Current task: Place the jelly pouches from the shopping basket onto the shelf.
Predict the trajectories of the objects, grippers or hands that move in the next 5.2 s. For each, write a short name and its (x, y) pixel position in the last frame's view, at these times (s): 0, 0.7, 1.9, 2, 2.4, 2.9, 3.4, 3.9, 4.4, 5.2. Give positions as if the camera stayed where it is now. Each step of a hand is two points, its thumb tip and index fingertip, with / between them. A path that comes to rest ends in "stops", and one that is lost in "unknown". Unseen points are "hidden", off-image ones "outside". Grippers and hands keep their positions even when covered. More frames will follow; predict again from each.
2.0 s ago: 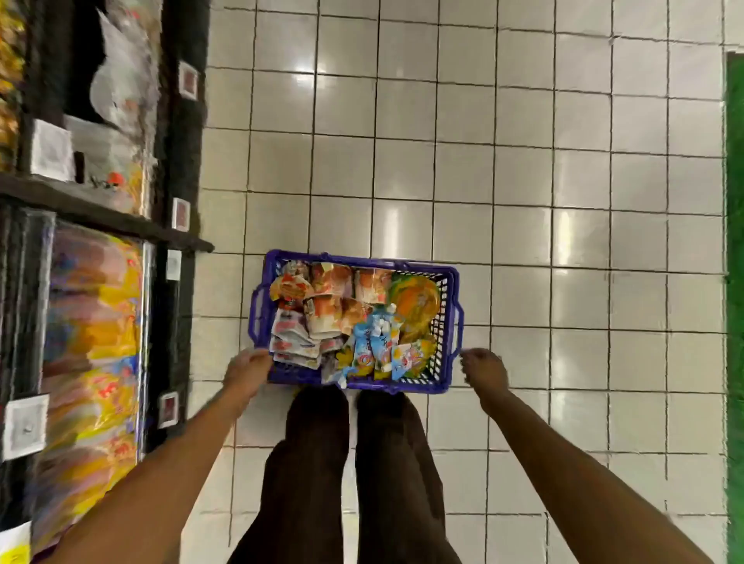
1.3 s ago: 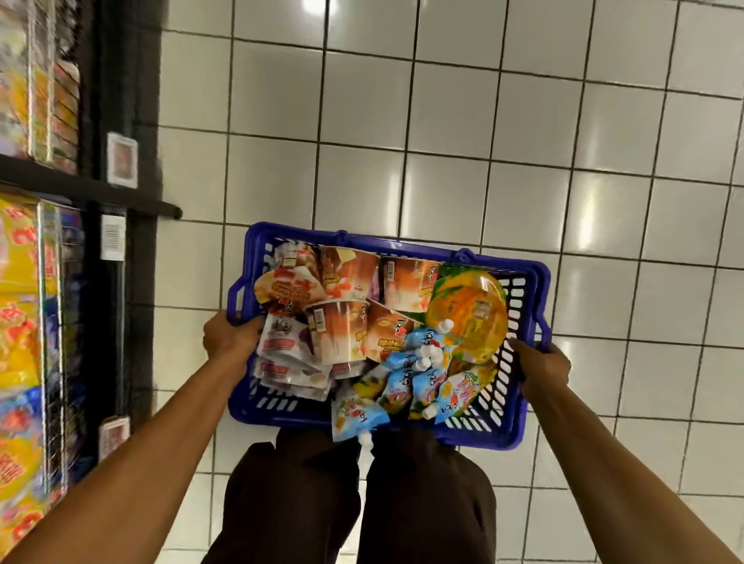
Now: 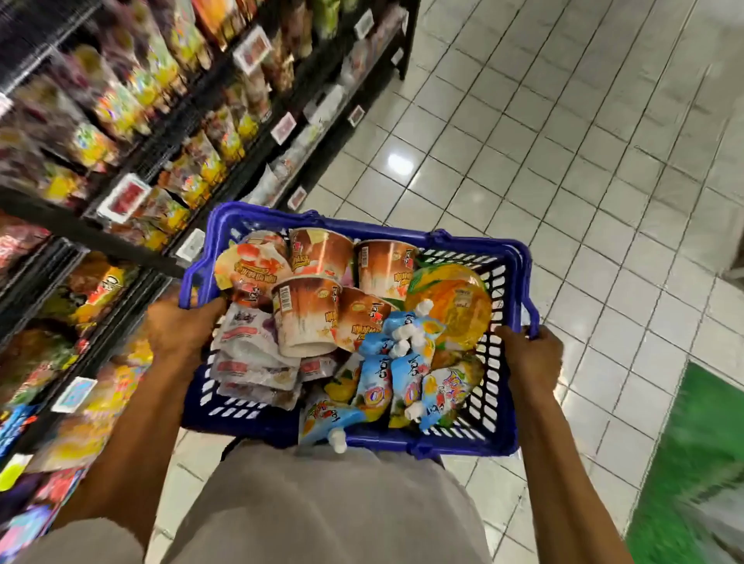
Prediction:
blue shopping basket: (360, 329) (373, 153) (330, 235) stops
blue and yellow jelly pouch: (329, 419) (399, 225) (358, 265) (357, 267) (357, 268) (358, 268) (346, 261) (289, 187) outside hidden
blue and yellow jelly pouch: (449, 388) (461, 159) (371, 221) (370, 223) (372, 224) (374, 227) (371, 224) (325, 149) outside hidden
blue and yellow jelly pouch: (373, 385) (412, 187) (355, 244) stops
blue and yellow jelly pouch: (407, 384) (429, 145) (353, 224) (352, 226) (353, 228) (349, 221) stops
orange jelly cup: (308, 315) (334, 178) (318, 260) stops
orange jelly cup: (362, 320) (374, 171) (334, 245) stops
left hand: (227, 297)/(210, 307) (272, 214)/(266, 222) (297, 290)/(294, 294) (297, 290)/(295, 295) (298, 293)/(296, 298) (361, 283)/(350, 269) (344, 258)/(341, 259) (291, 180)/(283, 184) outside unknown
right hand: (497, 324)/(511, 334) (464, 96)/(473, 94) (358, 192)/(362, 187) (359, 194)/(362, 189) (361, 196)/(366, 193) (379, 218)/(368, 219) (370, 223)/(368, 218) (325, 140)/(320, 142) outside unknown

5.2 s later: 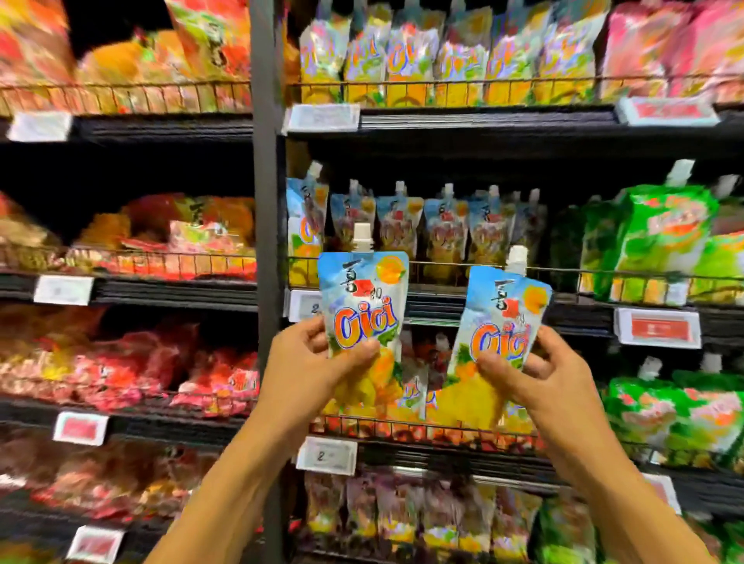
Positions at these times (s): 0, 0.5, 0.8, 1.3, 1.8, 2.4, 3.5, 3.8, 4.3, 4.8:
blue and yellow jelly pouch: (364, 326) (345, 179) (340, 200) (343, 225) (332, 227) stops
blue and yellow jelly pouch: (493, 347) (491, 260) (496, 250) (460, 219) (411, 201) (369, 230) hidden hidden hidden hidden
left hand: (378, 351)/(364, 324) (361, 200)/(338, 175) (350, 218)/(328, 197) (354, 243)/(313, 216) (289, 266)/(284, 243) (289, 274)/(289, 251) outside outside outside outside
right hand: (484, 362)/(494, 324) (478, 277)/(491, 242) (481, 266)/(494, 235) (440, 232)/(460, 210) (397, 207)/(421, 193) (366, 230)/(392, 241) outside outside outside outside

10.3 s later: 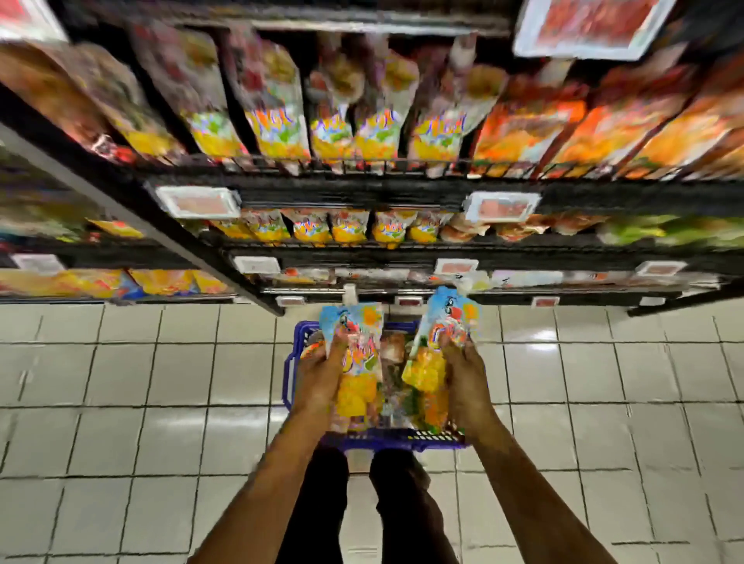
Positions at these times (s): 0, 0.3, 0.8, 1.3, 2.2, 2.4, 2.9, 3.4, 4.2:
blue and yellow jelly pouch: (439, 337) (450, 210) hidden hidden hidden hidden hidden hidden hidden
blue and yellow jelly pouch: (355, 355) (255, 218) hidden hidden hidden hidden hidden hidden hidden
left hand: (342, 330)/(352, 341) (281, 241)/(289, 214) unknown
right hand: (440, 339)/(436, 327) (429, 236)/(436, 202) unknown

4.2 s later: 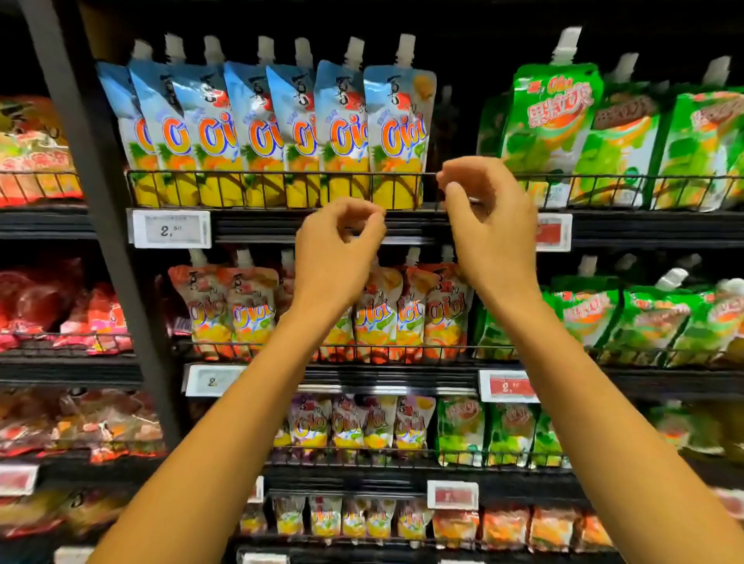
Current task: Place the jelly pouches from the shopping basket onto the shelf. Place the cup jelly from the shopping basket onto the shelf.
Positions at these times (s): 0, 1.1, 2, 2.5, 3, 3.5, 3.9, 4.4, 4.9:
left hand: (378, 215)/(385, 216) outside outside outside outside outside outside outside outside
right hand: (454, 185)/(444, 169) outside outside outside unknown

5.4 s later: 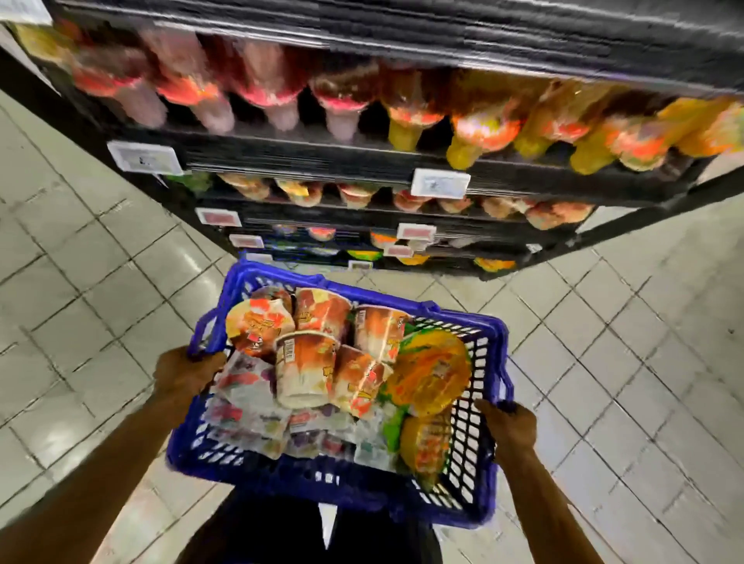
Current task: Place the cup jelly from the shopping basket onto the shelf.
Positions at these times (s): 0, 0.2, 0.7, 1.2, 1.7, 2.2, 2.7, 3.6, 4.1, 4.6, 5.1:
blue shopping basket: (343, 393) (346, 380) (346, 350) (346, 350) (347, 351) (347, 351) (347, 351) hidden hidden hidden hidden
orange jelly cup: (306, 369) (313, 361) (317, 338) (317, 340) (317, 336) (316, 334) (302, 309) hidden hidden hidden hidden
orange jelly cup: (358, 381) (358, 364) (349, 340) (346, 342) (344, 338) (346, 337) (371, 314) hidden hidden hidden hidden
left hand: (232, 354)/(217, 368) (248, 361)/(237, 369) (271, 343)/(262, 344) (274, 343)/(268, 344) (319, 327)/(309, 323) (326, 327)/(313, 326) (298, 306)/(304, 298) unknown
right hand: (475, 400)/(485, 412) (453, 366)/(463, 374) (417, 340)/(425, 345) (408, 345)/(417, 348) (351, 332)/(356, 337) (335, 331)/(349, 336) (360, 312)/(364, 305) unknown

